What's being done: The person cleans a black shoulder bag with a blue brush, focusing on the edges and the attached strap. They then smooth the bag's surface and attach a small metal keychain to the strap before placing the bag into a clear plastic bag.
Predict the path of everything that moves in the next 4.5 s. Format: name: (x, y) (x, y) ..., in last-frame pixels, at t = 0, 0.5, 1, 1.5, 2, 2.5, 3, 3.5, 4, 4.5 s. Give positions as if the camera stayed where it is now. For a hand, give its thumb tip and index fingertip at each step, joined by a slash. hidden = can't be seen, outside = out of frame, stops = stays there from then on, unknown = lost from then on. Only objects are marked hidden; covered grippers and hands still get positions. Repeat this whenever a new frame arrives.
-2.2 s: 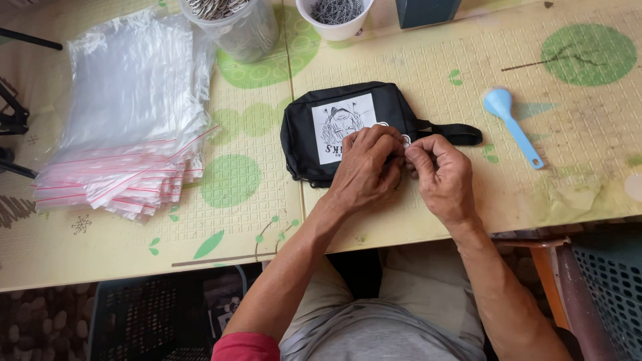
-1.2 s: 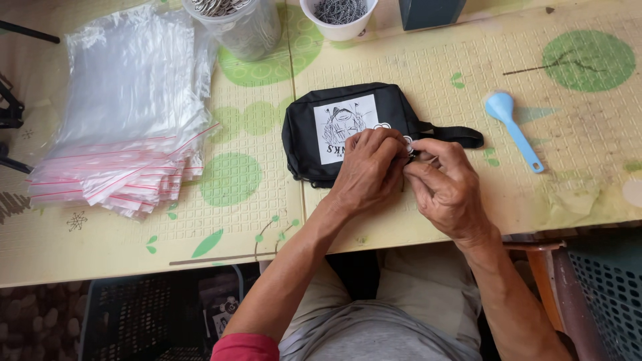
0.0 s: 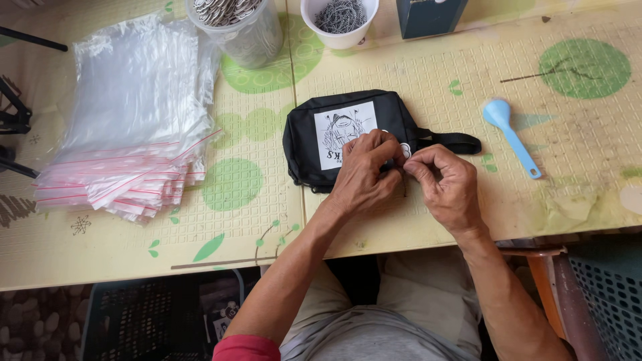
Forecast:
right hand: (408, 159)/(409, 165) (419, 170)/(419, 171) (414, 167)/(409, 172) (405, 168)/(401, 175) (409, 160)/(406, 161) (412, 162)/(409, 162) (411, 156)/(404, 163) stops

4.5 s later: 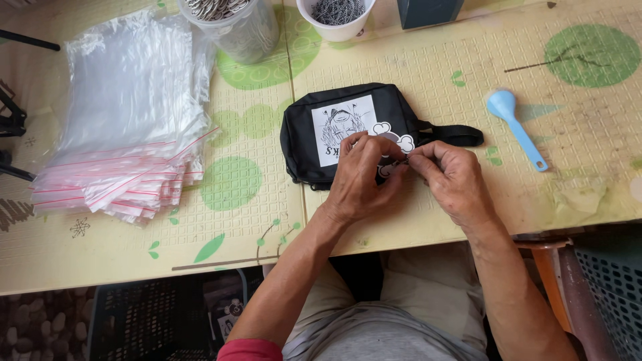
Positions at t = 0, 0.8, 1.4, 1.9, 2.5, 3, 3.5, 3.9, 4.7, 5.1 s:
left hand: (401, 165)/(396, 155) (378, 156)/(377, 156) (385, 145)/(378, 143) (307, 142)/(296, 129) (297, 118)/(284, 119) (290, 117)/(278, 119) (289, 117)/(278, 118) (289, 118)/(278, 119) (287, 119)/(276, 120) (288, 126)/(279, 123)
right hand: (411, 154)/(408, 159) (412, 161)/(414, 165) (406, 166)/(414, 162) (386, 162)/(394, 138) outside outside outside outside outside outside

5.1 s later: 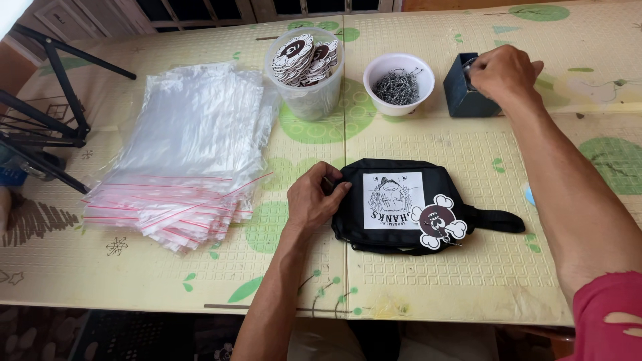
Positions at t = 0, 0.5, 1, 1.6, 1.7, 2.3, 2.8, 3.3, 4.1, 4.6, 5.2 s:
CHIPIND logo sticker: hidden (513, 40) (402, 168) (398, 180) (398, 180) (393, 184) (393, 182) (400, 179) (396, 180) (390, 196) (386, 202)
left hand: (346, 186)/(337, 181) (347, 182)/(336, 179) (373, 181)/(372, 168) (382, 174)/(386, 159) (382, 177)/(386, 163) (374, 184)/(378, 175) (373, 183)/(376, 175) (386, 189)/(387, 174) (382, 190)/(386, 179) (376, 203)/(382, 191) (375, 213)/(375, 194)
right hand: (478, 76)/(469, 77) (515, 44)/(509, 45) (421, 182)/(409, 171) (417, 184)/(411, 174) (418, 183)/(415, 173) (414, 191)/(415, 182) (409, 194)/(411, 180) (412, 184)/(411, 171) (412, 186)/(407, 183) (407, 200)/(400, 183) (413, 189)/(413, 175)

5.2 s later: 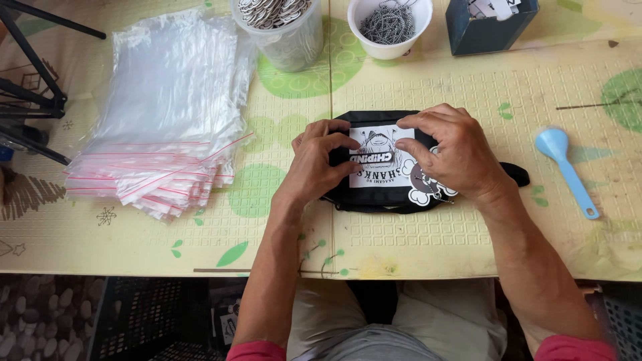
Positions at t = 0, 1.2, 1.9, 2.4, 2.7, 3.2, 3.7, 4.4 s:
black pouch with white printed patch: (385, 161) (383, 163) (383, 165) (382, 166) (382, 164) (382, 163) (383, 161) (428, 158)
clear plastic zip bag: hidden hidden (160, 114) (159, 118) (183, 128) (266, 159) (277, 160) (278, 164)
left hand: (359, 170)/(359, 150) (322, 136)/(322, 124) (131, 149)/(149, 142) (142, 140)/(149, 141) (197, 140)/(201, 146) (291, 158)/(280, 159) (296, 178)/(294, 168) (341, 170)/(345, 154)
right hand: (399, 141)/(399, 125) (419, 223)/(451, 149) (422, 223)/(452, 150) (426, 214)/(448, 153) (431, 205)/(440, 160) (432, 226)/(461, 158) (342, 222)/(339, 204) (387, 206)/(388, 188)

